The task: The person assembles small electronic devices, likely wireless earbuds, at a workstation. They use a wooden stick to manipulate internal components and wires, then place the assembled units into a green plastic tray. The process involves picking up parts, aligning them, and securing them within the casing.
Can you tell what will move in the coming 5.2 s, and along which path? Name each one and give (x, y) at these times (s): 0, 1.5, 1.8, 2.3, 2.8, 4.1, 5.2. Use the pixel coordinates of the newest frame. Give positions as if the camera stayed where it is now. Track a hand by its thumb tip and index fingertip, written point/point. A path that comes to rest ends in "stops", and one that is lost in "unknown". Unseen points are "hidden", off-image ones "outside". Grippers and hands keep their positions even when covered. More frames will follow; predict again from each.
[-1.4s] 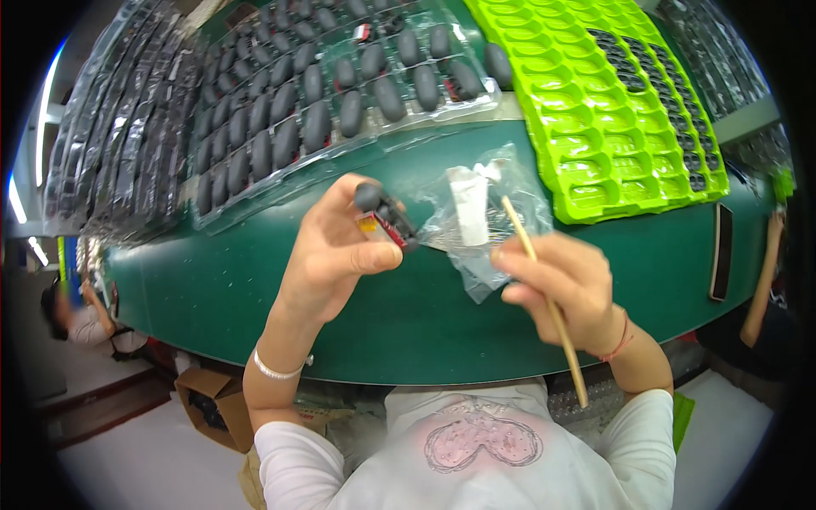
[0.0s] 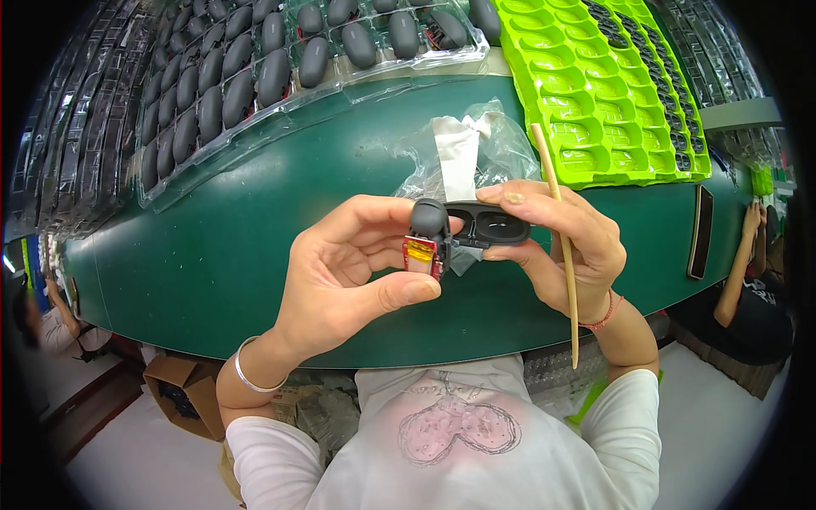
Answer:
wooden stick: (565, 245) (571, 252) (563, 257) (554, 267) (551, 271) (534, 283) (555, 281)
earbud case body with circuit board: (427, 238) (438, 256) (441, 257) (443, 268) (442, 270) (449, 286) (433, 295)
dark gray oval case lid: (487, 226) (498, 250) (495, 251) (488, 255) (488, 253) (453, 262) (439, 273)
left hand: (437, 285)/(423, 207) (433, 287)/(431, 218) (443, 292)/(435, 224) (426, 323)/(445, 239) (432, 322)/(434, 242) (459, 315)/(448, 229) (443, 328)/(437, 251)
right hand: (489, 251)/(501, 207) (497, 258)/(483, 204) (487, 265)/(482, 204) (479, 280)/(472, 215) (478, 283)/(475, 215) (465, 298)/(460, 234) (480, 281)/(465, 255)

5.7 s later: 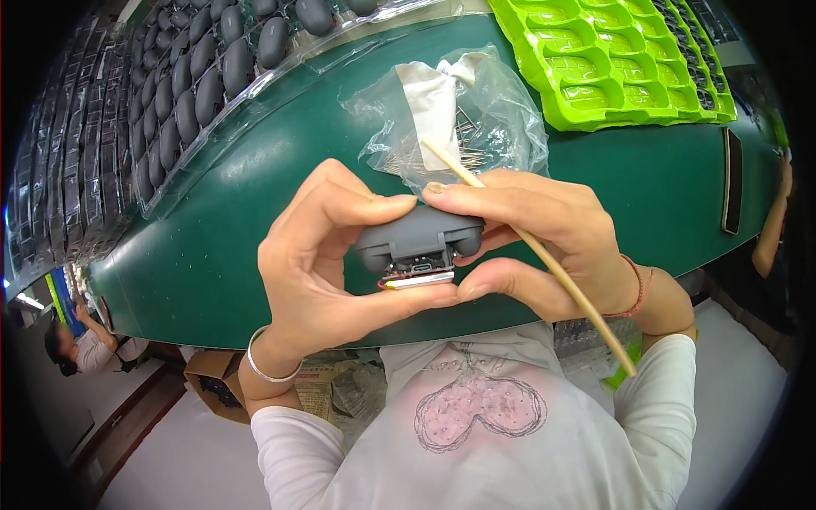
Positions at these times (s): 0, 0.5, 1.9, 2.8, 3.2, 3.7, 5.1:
wooden stick: (541, 252) (524, 250) (533, 179) (564, 180) (554, 218) (578, 214) (645, 147)
earbud case body with circuit board: (420, 261) (429, 277) (370, 244) (406, 235) (409, 225) (427, 247) (428, 257)
dark gray oval case lid: (418, 229) (430, 252) (365, 209) (401, 206) (401, 197) (424, 217) (423, 227)
thin metal hinge pin: hidden hidden hidden (485, 149) (455, 235) (461, 220) (465, 223)
left hand: (446, 297)/(416, 210) (454, 313)/(422, 233) (394, 271)/(345, 199) (427, 263)/(390, 193) (430, 253)/(386, 187) (442, 270)/(406, 197) (442, 282)/(405, 208)
right hand: (462, 279)/(439, 202) (466, 265)/(452, 219) (484, 145)/(494, 131) (498, 157)/(509, 137) (473, 241)/(486, 214) (487, 231)/(488, 206) (642, 152)/(558, 110)

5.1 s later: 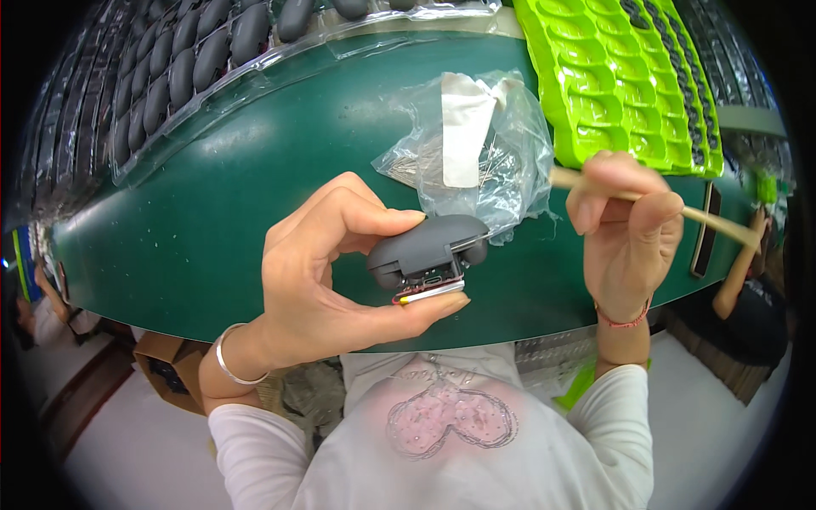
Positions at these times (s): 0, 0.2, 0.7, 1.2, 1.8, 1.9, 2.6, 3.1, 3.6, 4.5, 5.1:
wooden stick: (657, 204) (605, 187) (572, 190) (575, 194) (571, 191) (571, 191) (569, 190) (570, 189) (571, 193) (572, 199) (600, 192)
earbud case body with circuit board: (428, 272) (432, 273) (440, 276) (440, 277) (443, 272) (444, 272) (445, 271) (445, 270) (443, 270) (439, 268) (448, 274)
dark gray oval case lid: (427, 240) (429, 240) (437, 245) (436, 245) (437, 238) (438, 238) (439, 237) (439, 235) (437, 235) (432, 235) (447, 240)
thin metal hinge pin: (471, 242) (477, 241) (492, 243) (484, 243) (493, 236) (494, 236) (493, 235) (491, 233) (486, 234) (478, 232) hidden
left hand: (436, 297)/(414, 219) (440, 303)/(414, 225) (449, 303)/(420, 227) (449, 300)/(419, 227) (453, 298)/(419, 217) (453, 299)/(420, 217) (453, 296)/(421, 217) (453, 294)/(420, 217) (453, 293)/(421, 216) (444, 292)/(416, 215) (457, 308)/(434, 215)
right hand: (654, 208)/(585, 153) (614, 182)/(565, 181) (589, 168)/(555, 190) (581, 190)/(552, 200) (592, 164)/(558, 183) stops

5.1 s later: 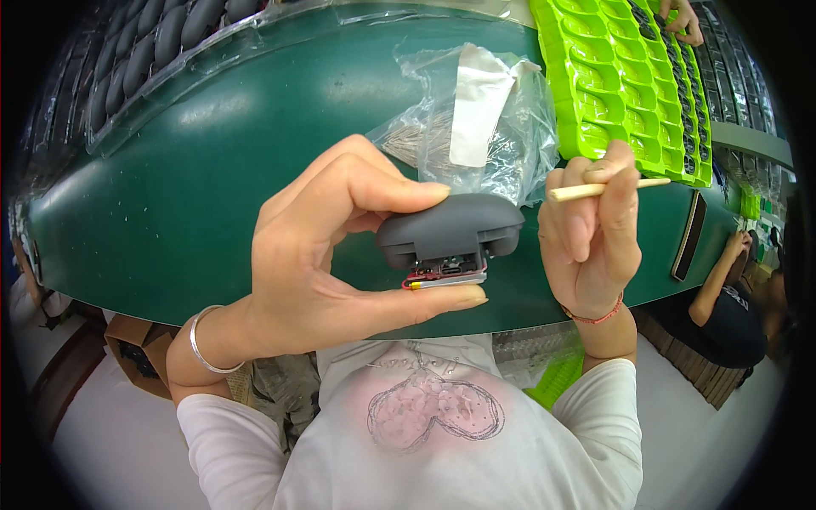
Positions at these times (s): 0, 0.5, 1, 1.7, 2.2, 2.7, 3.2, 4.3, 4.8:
wooden stick: (609, 187) (536, 271) (558, 263) (594, 253) (581, 260) (569, 259) (562, 266) (576, 258) (579, 261)
earbud case body with circuit board: (447, 260) (443, 259) (469, 248) (488, 193) (487, 213) (486, 219) (502, 228) (486, 215) (486, 215)
dark gray oval case lid: (449, 223) (453, 221) (468, 210) (465, 154) (450, 198) (449, 202) (466, 224) (450, 202) (452, 202)
left hand: (451, 297)/(440, 194) (436, 265)/(445, 184) (423, 246)/(427, 169) (462, 214)/(463, 103) (457, 247)/(455, 146) (463, 266)/(452, 153) (461, 307)/(459, 185) (465, 243)/(451, 175) (475, 241)/(450, 173)
right hand: (624, 175)/(598, 186) (468, 275)/(460, 214) (472, 261)/(483, 234) (526, 231)/(533, 180) (497, 247)/(527, 189) (493, 243)/(512, 186) (487, 249)/(500, 189) (501, 244)/(519, 198) (502, 243)/(523, 196)

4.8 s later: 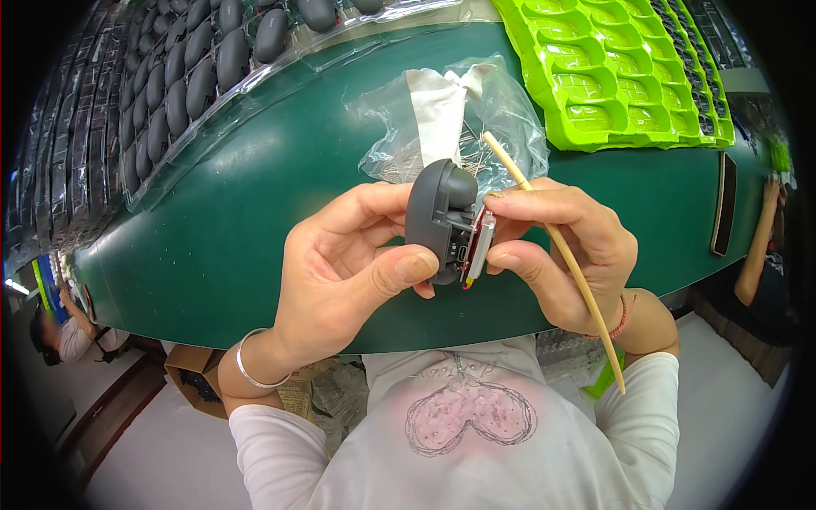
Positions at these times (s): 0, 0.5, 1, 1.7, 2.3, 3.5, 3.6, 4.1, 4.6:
wooden stick: (567, 258) (560, 257) (559, 258) (562, 270) (550, 275) (522, 263) (523, 262) (536, 252) (535, 258)
earbud case body with circuit board: (462, 227) (486, 237) (489, 243) outside hidden hidden hidden hidden hidden
dark gray oval case lid: (426, 221) (450, 235) (453, 240) outside hidden hidden hidden hidden hidden
earbud case body with circuit board: hidden hidden hidden outside outside (407, 244) (407, 242) (414, 254) (415, 259)
left hand: (434, 256)/(431, 191) (453, 308)/(427, 213) (453, 312)/(430, 217) outside outside (430, 319)/(375, 221) (432, 316)/(379, 219) (438, 292)/(393, 243) (438, 295)/(393, 233)
right hand: (488, 250)/(494, 203) (477, 262)/(482, 201) (482, 260)/(481, 202) (495, 235)/(480, 211) (488, 243)/(475, 212) (456, 267)/(458, 220) (457, 264)/(460, 221) (471, 254)/(475, 235) (466, 264)/(467, 220)

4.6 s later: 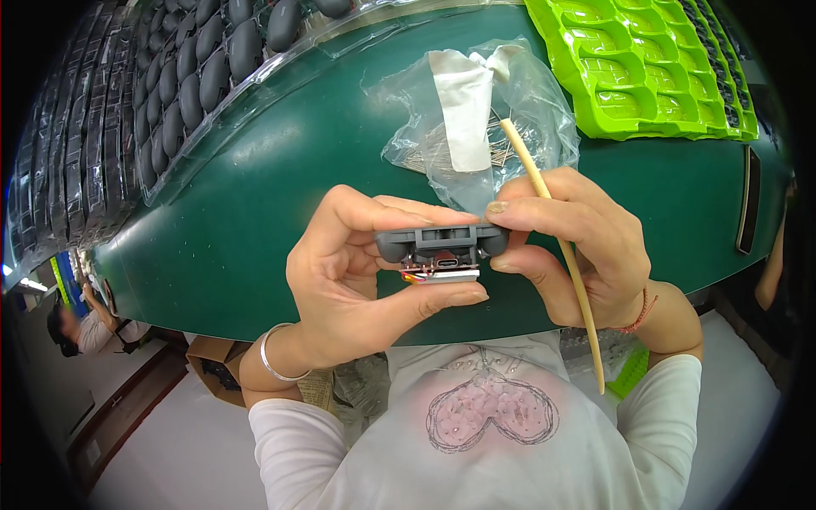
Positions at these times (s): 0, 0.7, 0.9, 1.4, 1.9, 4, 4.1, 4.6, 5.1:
wooden stick: (567, 252) (565, 269) (563, 272) (564, 267) (586, 260) (623, 214) (623, 209) (616, 221) (607, 236)
earbud case body with circuit board: (441, 251) (443, 248) (442, 240) (443, 232) (424, 212) (444, 226) (435, 229) (458, 223) (480, 239)
dark gray oval case lid: hidden hidden hidden hidden hidden (530, 197) (531, 203) (526, 215) (519, 220)
left hand: (465, 290)/(419, 224) (468, 293)/(427, 226) (466, 291)/(433, 220) (457, 277)/(429, 192) (431, 260)/(415, 140) (415, 263)/(444, 159) (407, 277)/(434, 155) (438, 271)/(450, 175) (457, 287)/(472, 189)
right hand: (495, 257)/(497, 211) (495, 259)/(496, 214) (490, 257)/(491, 214) (491, 254)/(495, 216) (516, 237)/(510, 200) (533, 234)/(524, 151) (536, 236)/(527, 152) (537, 246)/(508, 154) (519, 252)/(495, 173)

